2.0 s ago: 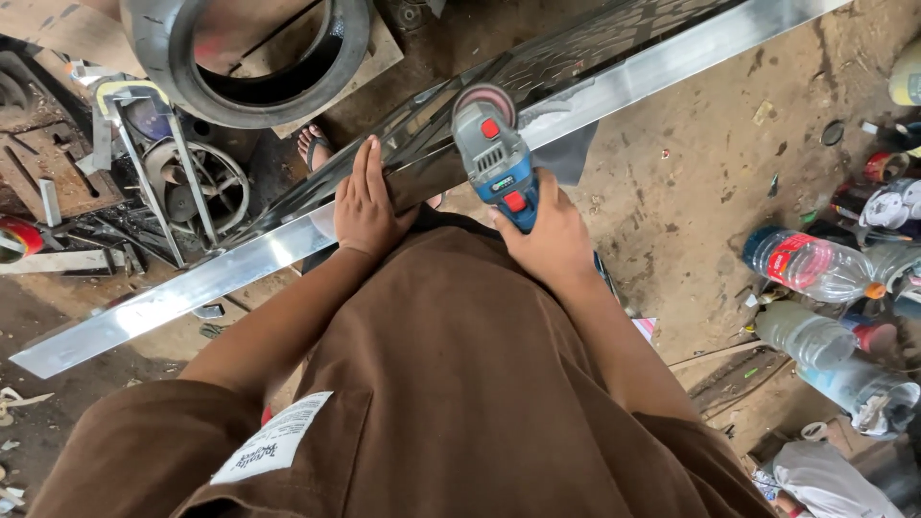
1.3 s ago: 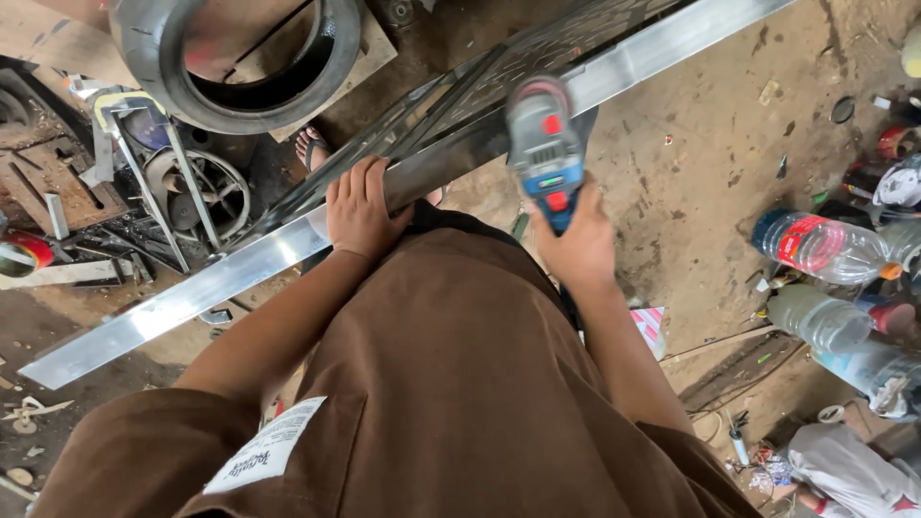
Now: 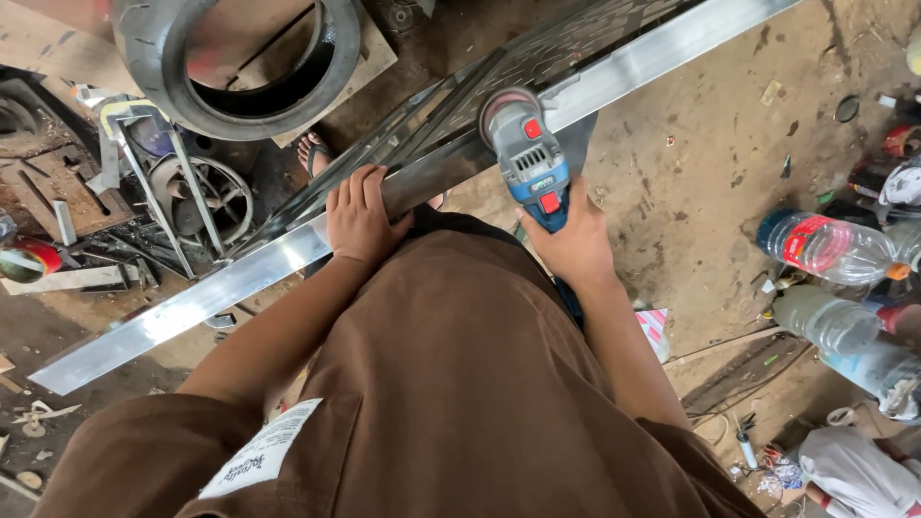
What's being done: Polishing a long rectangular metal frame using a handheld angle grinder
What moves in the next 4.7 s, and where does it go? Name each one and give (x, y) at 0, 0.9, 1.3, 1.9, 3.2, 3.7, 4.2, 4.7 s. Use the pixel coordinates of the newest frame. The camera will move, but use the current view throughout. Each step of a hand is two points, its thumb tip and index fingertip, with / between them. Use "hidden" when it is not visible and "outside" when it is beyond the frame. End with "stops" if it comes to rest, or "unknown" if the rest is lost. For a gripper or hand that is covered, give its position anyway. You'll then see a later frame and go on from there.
blue and grey cordless angle grinder: (534, 167) (541, 171) (586, 148) (614, 169) (552, 199) (564, 187) (577, 178) (569, 178)
long rectangular metal frame: (439, 161) (442, 166) (442, 166) (444, 165) (482, 155) stops
left hand: (408, 216)/(381, 171) (412, 221)/(385, 177) (413, 222)/(388, 178) (409, 220)/(383, 176) (527, 242)/(509, 231) (612, 250)/(620, 233) (610, 242)/(636, 221) (601, 235)/(633, 216)
right hand: (516, 213)/(566, 180) (525, 213)/(577, 170) (561, 189)/(618, 160) (577, 208)/(635, 187) (539, 238)/(573, 219) (566, 238)/(589, 215) (566, 233)/(591, 208) (560, 226)/(588, 196)

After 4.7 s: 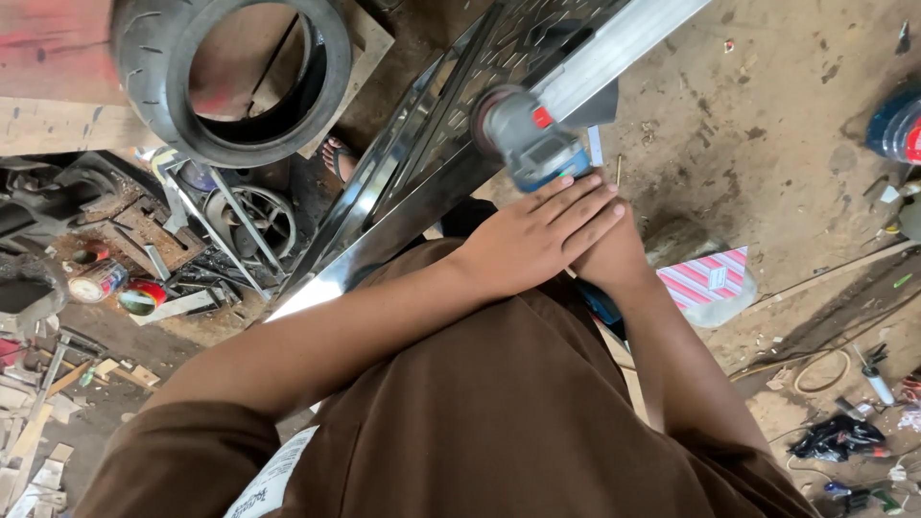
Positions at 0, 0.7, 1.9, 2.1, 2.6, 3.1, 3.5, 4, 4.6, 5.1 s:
blue and grey cordless angle grinder: (553, 168) (568, 169) (595, 176) (571, 182) (561, 181) (541, 186) (570, 165) (521, 206) (538, 191) (574, 173)
long rectangular metal frame: (445, 168) (447, 165) (455, 166) (455, 166) (453, 168) (445, 172) (449, 171) (450, 149) (443, 156) (443, 157)
left hand: (588, 234)/(622, 207) (384, 279)/(351, 228) (391, 266)/(356, 238) (391, 267)/(358, 229) (391, 269)/(365, 225) (392, 268)/(365, 225) (393, 267)/(366, 225) (390, 266)/(363, 223) (387, 262)/(355, 222) (386, 262)/(355, 223)
right hand: (560, 216)/(587, 176) (546, 203)/(593, 184) (566, 204)/(600, 205) (552, 207)/(595, 210) (543, 210)/(587, 209) (521, 216)/(564, 204) (541, 195)/(594, 187) (505, 242)/(549, 223) (519, 222)/(562, 207) (542, 201)/(590, 197)

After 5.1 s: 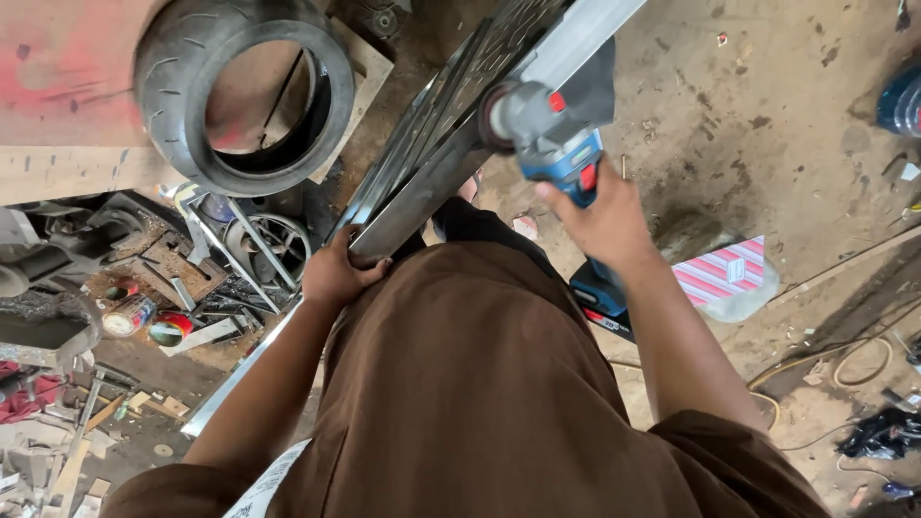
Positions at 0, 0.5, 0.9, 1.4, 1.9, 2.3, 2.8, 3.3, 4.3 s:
blue and grey cordless angle grinder: (564, 158) (526, 198) (562, 161) (542, 169) (508, 204) (557, 155) (479, 226) (454, 235) (432, 257)
long rectangular metal frame: (439, 160) (442, 154) (440, 156) (437, 157) (439, 159) (438, 158) (419, 167) (411, 171) (413, 175)
left hand: (392, 266)/(360, 231) (390, 263)/(356, 229) (389, 264)/(356, 230) (391, 264)/(357, 232) (392, 264)/(357, 231) (387, 264)/(354, 232) (378, 265)/(346, 226) (377, 278)/(349, 224) (378, 280)/(350, 229)
right hand: (534, 188)/(583, 181) (514, 234)/(553, 209) (531, 192)/(580, 186) (518, 202)/(566, 188) (491, 242)/(532, 207) (526, 184)/(574, 176) (455, 257)/(506, 230) (424, 267)/(479, 250) (408, 294)/(454, 263)

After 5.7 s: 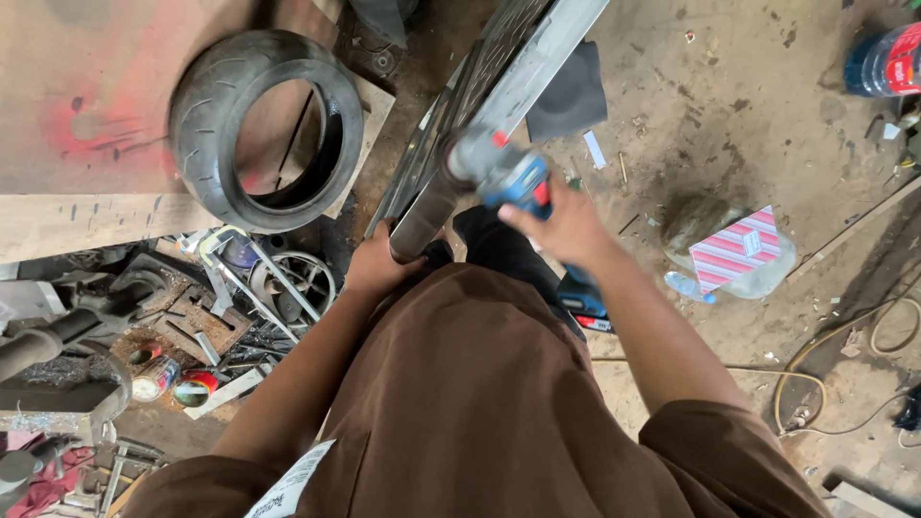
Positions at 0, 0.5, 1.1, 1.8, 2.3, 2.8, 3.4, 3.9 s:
blue and grey cordless angle grinder: (517, 180) (525, 170) (481, 218) (506, 169) (511, 177) (494, 211) (550, 167) (500, 220)
right hand: (497, 211)/(542, 192) (499, 202)/(544, 190) (464, 251)/(499, 226) (477, 201)/(519, 190) (491, 202)/(529, 193) (470, 243)/(508, 230) (522, 192)/(556, 188) (481, 255)/(515, 238)

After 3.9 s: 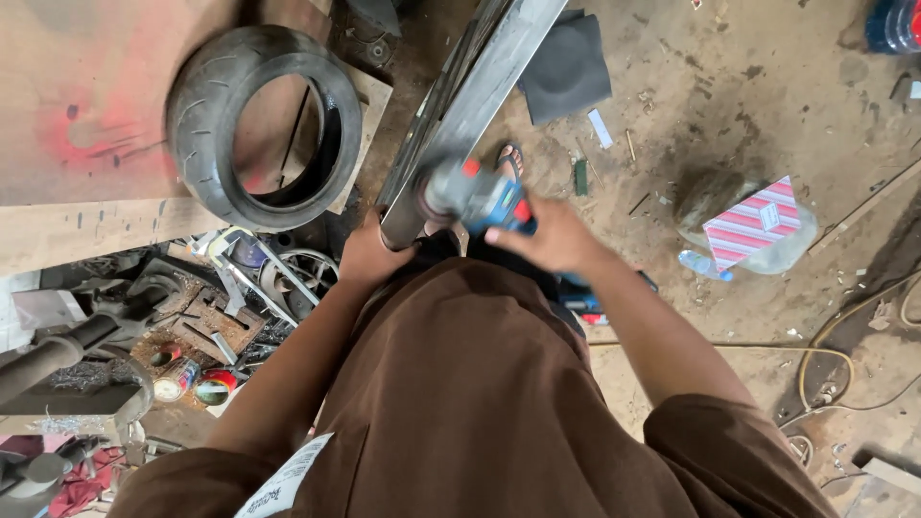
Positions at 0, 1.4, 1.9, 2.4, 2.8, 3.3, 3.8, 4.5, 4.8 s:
blue and grey cordless angle grinder: (497, 203) (581, 81) (605, 64) (589, 117) outside (602, 87) (647, 10) (649, 25) (586, 100)
long rectangular metal frame: (437, 147) (466, 106) (499, 76) (511, 69) (515, 72) (499, 66) (499, 62) (502, 71) (497, 73)
left hand: (419, 248)/(388, 211) (431, 233)/(389, 195) (475, 182)/(432, 131) (478, 199)/(438, 154) (476, 196)/(435, 156) (466, 186)/(422, 151) stops
right hand: (478, 239)/(514, 220) (565, 114)/(611, 104) (588, 106)/(630, 83) (585, 149)/(598, 119) (672, 29)/(703, 29) (599, 122)/(618, 99) (626, 46)/(656, 43) (627, 60)/(667, 54) (585, 135)/(609, 106)

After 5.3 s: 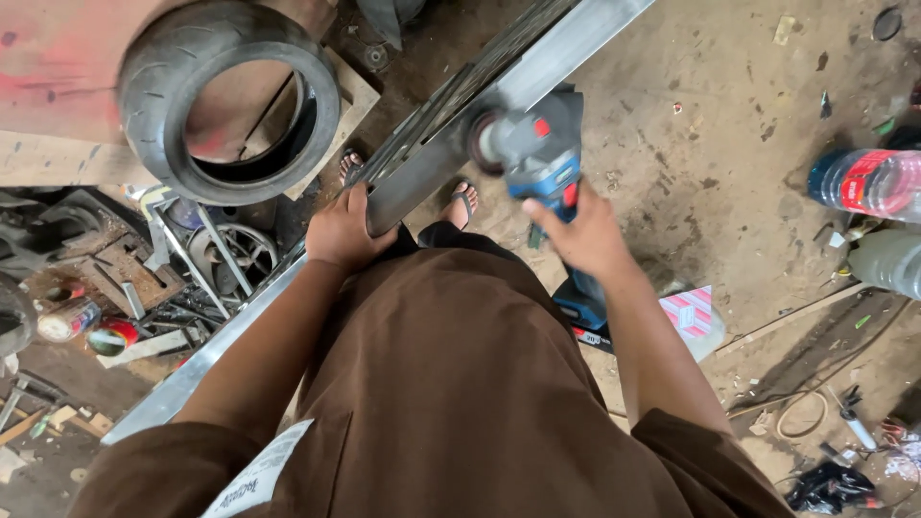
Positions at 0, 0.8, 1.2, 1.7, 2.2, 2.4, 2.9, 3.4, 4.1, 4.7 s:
blue and grey cordless angle grinder: (547, 176) (595, 130) (515, 190) (566, 158) (600, 132) (612, 127) (523, 192) (546, 172) (598, 123) (551, 158)
long rectangular metal frame: (448, 141) (466, 145) (471, 148) (476, 151) (475, 152) (471, 152) (472, 152) (465, 151) stops
left hand: (399, 230)/(365, 187) (407, 244)/(374, 198) (413, 250)/(380, 205) (416, 251)/(383, 207) (415, 252)/(385, 207) (414, 251)/(384, 207) (413, 249)/(383, 206) (411, 245)/(379, 200) stops
right hand: (507, 206)/(551, 209) (563, 152)/(605, 158) (497, 223)/(535, 199) (540, 185)/(581, 185) (554, 161)/(600, 162) (581, 155)/(630, 146) (506, 224)/(546, 199) (519, 205)/(558, 197) (568, 143)/(609, 151) (523, 184)/(568, 175)

